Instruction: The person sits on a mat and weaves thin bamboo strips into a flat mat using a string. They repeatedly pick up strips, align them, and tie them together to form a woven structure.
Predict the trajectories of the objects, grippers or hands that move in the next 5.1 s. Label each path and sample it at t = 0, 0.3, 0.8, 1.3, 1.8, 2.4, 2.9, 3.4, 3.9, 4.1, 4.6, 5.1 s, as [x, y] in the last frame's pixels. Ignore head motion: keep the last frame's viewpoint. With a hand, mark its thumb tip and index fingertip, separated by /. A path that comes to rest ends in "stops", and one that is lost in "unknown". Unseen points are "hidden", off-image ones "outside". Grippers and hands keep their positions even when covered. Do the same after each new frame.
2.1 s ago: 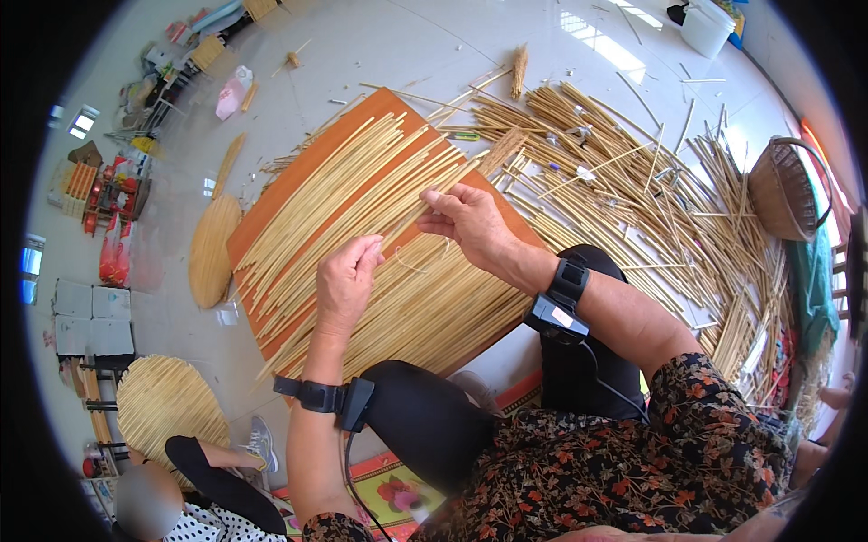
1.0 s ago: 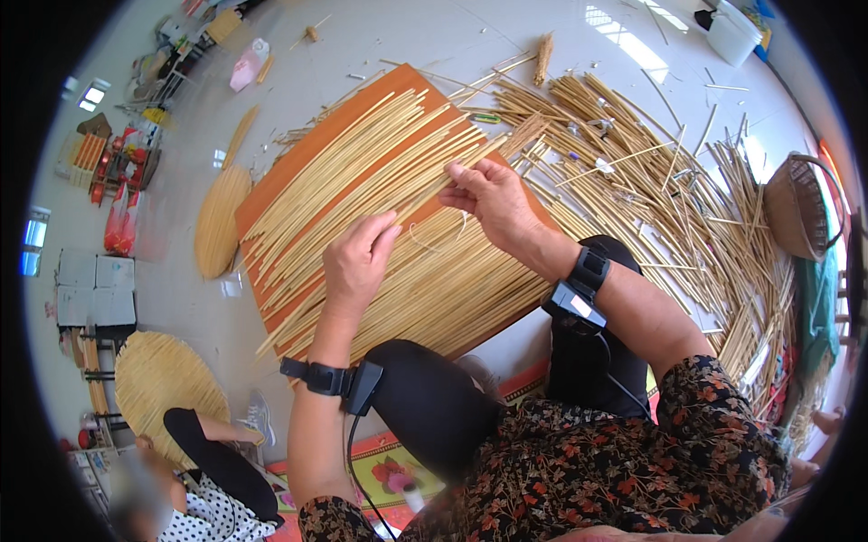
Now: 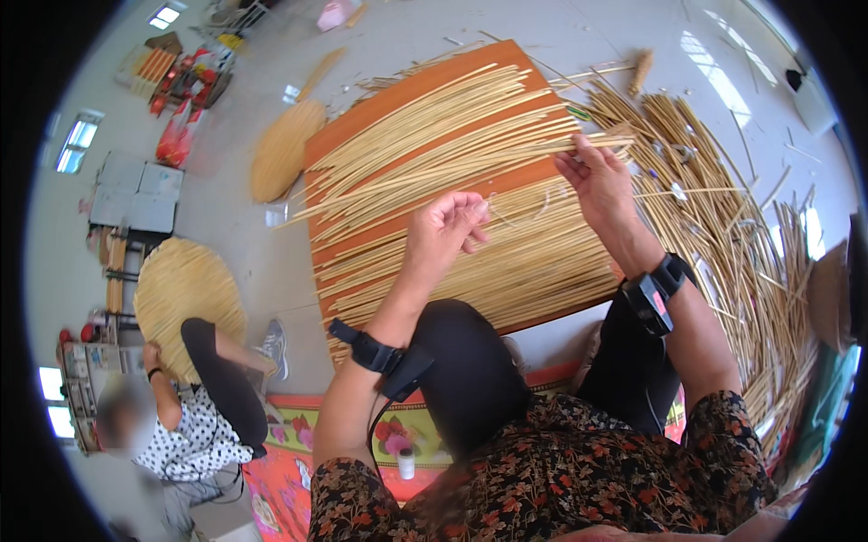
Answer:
pair of thin bamboo strips: [468, 165] [443, 177] [434, 189] [433, 192] [433, 192] [431, 194] [431, 194] [430, 194] [427, 195] [432, 192] [476, 175] [471, 181]
left hand: [474, 207]/[472, 195] [395, 189]/[408, 193] [401, 194]/[409, 201] [406, 194]/[418, 198] [406, 194]/[413, 197] [404, 196]/[410, 195] [404, 197]/[408, 190] [404, 198]/[406, 190] [401, 200]/[407, 194] [397, 199]/[402, 195] [379, 202]/[389, 197] [451, 212]/[446, 201]

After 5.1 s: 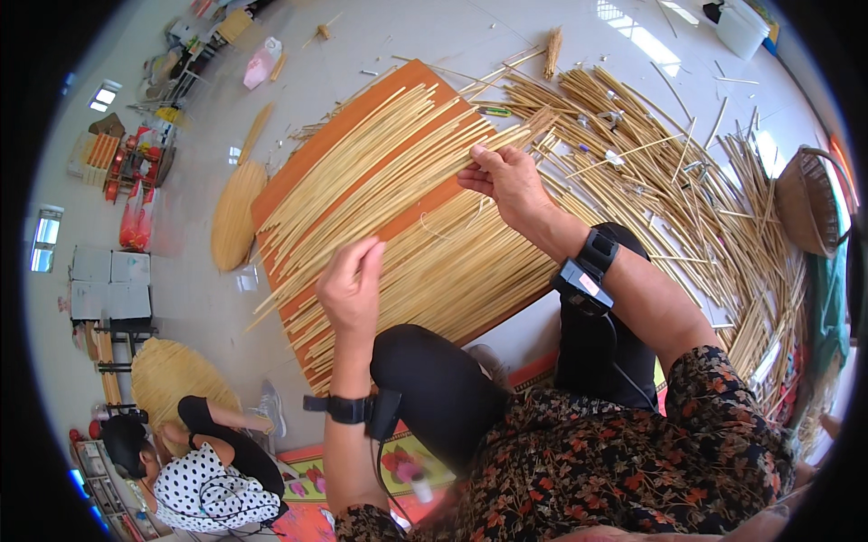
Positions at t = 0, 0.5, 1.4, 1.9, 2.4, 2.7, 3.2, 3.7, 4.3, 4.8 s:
pair of thin bamboo strips: [391, 213] [408, 211] [413, 207] [418, 205] [414, 205] [414, 206] [388, 202] [391, 239] [405, 241] [403, 240]
white string with needle: [448, 234] [447, 234] [433, 244] [448, 259] [463, 271] [464, 270] [425, 243] [422, 237] [437, 234] [434, 235]
left hand: [378, 247]/[371, 237] [416, 217]/[417, 197] [413, 221]/[416, 211] [420, 219]/[423, 209] [423, 220]/[424, 212] [425, 216]/[424, 213] [390, 206]/[388, 198] [395, 236]/[386, 220] [409, 236]/[400, 224] [407, 236]/[398, 224]
right hand: [475, 143]/[473, 158] [464, 163]/[465, 177] [485, 283]/[446, 253] [477, 237]/[474, 232] [488, 204]/[496, 202] [490, 204]/[497, 202] [438, 211]/[426, 194] [438, 252]/[440, 245] [454, 246]/[452, 240] [453, 247]/[453, 242]

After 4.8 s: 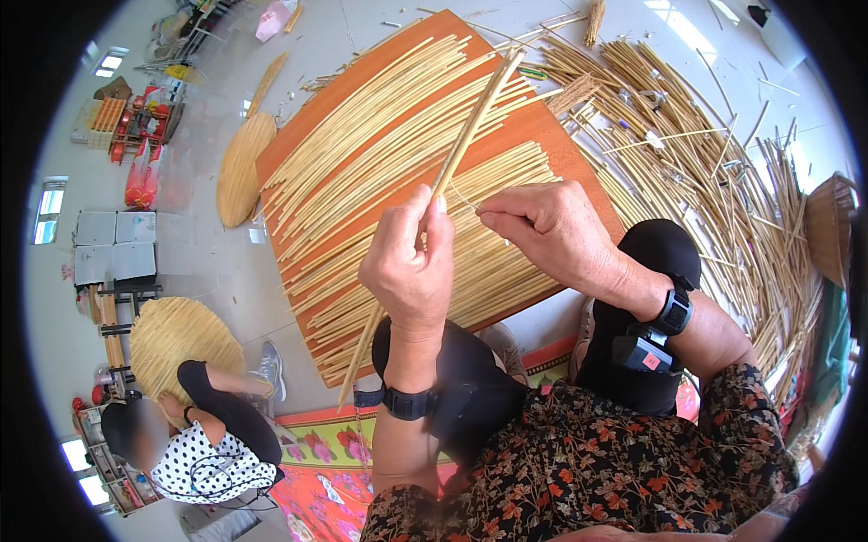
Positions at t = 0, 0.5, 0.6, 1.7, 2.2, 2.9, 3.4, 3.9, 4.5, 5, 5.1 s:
pair of thin bamboo strips: [430, 207] [432, 207] [434, 207] [438, 205] [438, 207] [443, 207] [457, 208] [464, 198] [474, 209] stops
white string with needle: [468, 205] [468, 204] [468, 204] [466, 202] [467, 203] [468, 204] [481, 213] [494, 201] [487, 220] stops
left hand: [434, 203]/[425, 189] [436, 203]/[426, 188] [437, 203]/[427, 188] [443, 198]/[431, 199] [444, 202]/[436, 199] [451, 203]/[443, 202] [466, 205]/[458, 203] [465, 201]/[457, 190] [467, 216]/[464, 206] stops
right hand: [490, 221]/[489, 214] [490, 222]/[486, 214] [490, 221]/[487, 215] [487, 209]/[482, 209] [486, 209]/[483, 209] [484, 207]/[481, 207] [482, 200]/[479, 204] [484, 155]/[480, 194] [493, 173]/[484, 193] [489, 177]/[481, 189] [486, 175]/[475, 187]

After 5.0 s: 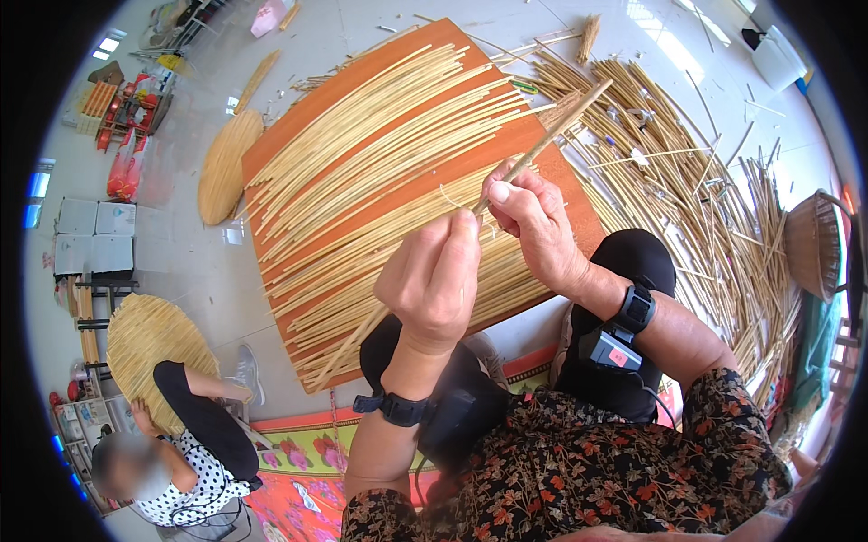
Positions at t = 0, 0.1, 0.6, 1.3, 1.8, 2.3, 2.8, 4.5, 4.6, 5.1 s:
pair of thin bamboo strips: [473, 214] [473, 212] [466, 209] [455, 206] [379, 209] [402, 186] [396, 180] [402, 198] stops
white string with needle: [490, 228] [490, 228] [496, 232] [486, 236] [475, 215] [463, 144] [465, 110] [438, 137] stops
left hand: [469, 221]/[465, 209] [469, 219]/[465, 209] [471, 211]/[466, 203] [464, 204]/[459, 202] [437, 183]/[427, 184] [448, 174]/[442, 172] [428, 182]/[424, 178] [424, 198]/[434, 187] [424, 199]/[434, 187] [436, 223]/[433, 190]
right hand: [490, 184]/[479, 196] [487, 183]/[473, 194] [481, 173]/[476, 193] [488, 178]/[499, 165] [437, 166]/[445, 162] [401, 77]/[406, 82] outside [438, 127]/[439, 141] [439, 123]/[436, 140] [434, 121]/[435, 137]

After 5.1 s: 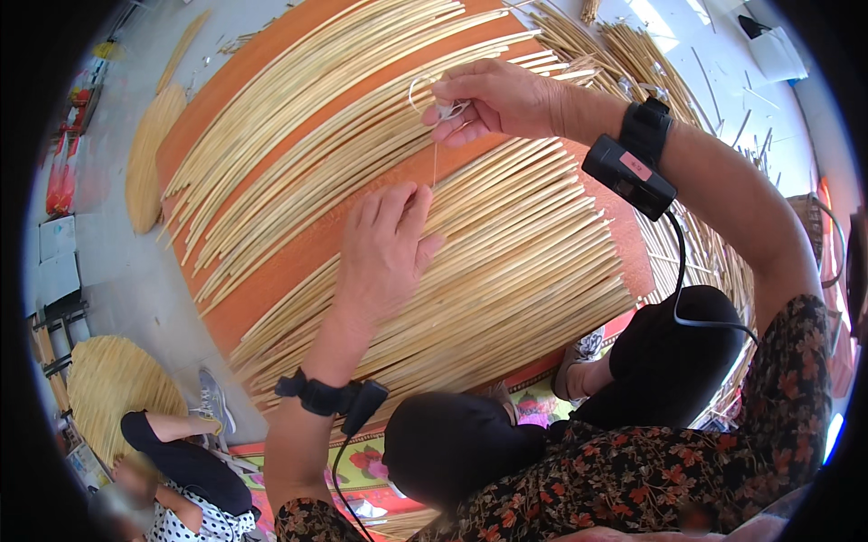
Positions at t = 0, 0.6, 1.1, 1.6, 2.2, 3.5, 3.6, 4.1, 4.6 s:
white string with needle: [435, 108] [451, 109] [564, 259] [483, 316] [491, 321] [522, 365] [519, 368] [499, 330] [487, 309]
thin bamboo strip: hidden hidden hidden hidden [362, 166] [359, 351] [304, 368] [347, 338] [364, 365]
thin bamboo strip: hidden hidden hidden hidden [365, 172] [368, 348] [313, 362] [354, 331] [372, 356]
left hand: [431, 238]/[426, 190] [453, 259]/[421, 186] [467, 254]/[439, 178] [368, 189]/[369, 160] [367, 189]/[374, 171] [342, 340]/[351, 329] [234, 302]/[244, 295] [182, 281]/[183, 275] [201, 293]/[199, 283]
right hand: [431, 86]/[430, 111] [447, 76]/[449, 106] [597, 370]/[600, 357] [496, 431]/[508, 418] [502, 443]/[506, 429] [507, 275]/[500, 271] [493, 296]/[485, 288] [461, 409]/[454, 405] [455, 388]/[449, 387]

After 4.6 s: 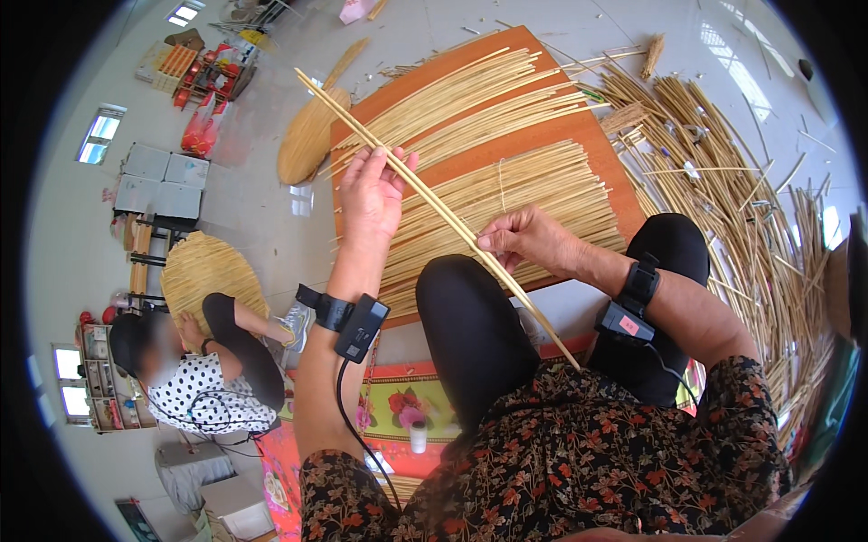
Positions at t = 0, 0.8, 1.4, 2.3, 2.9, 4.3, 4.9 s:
white string with needle: [502, 196] [498, 190] [511, 205] [531, 196] [505, 180] [518, 214] [517, 213]
thin bamboo strip: [434, 205] [310, 208] [431, 75] [345, 275] [405, 297] [464, 220] [415, 245]
thin bamboo strip: [439, 201] [379, 136] [427, 144] [355, 287] [413, 307] [468, 223] [418, 249]
left hand: [379, 148]/[379, 146] [210, 155]/[219, 155] outside [340, 289]/[347, 290] [397, 307]/[410, 311] [415, 247]/[414, 229] [367, 269]/[385, 255]
right hand: [477, 240]/[476, 249] [498, 198]/[491, 213] [505, 182]/[498, 196] [549, 168]/[545, 165] [496, 200]/[495, 211] [526, 150]/[521, 159] [552, 140]/[547, 147]

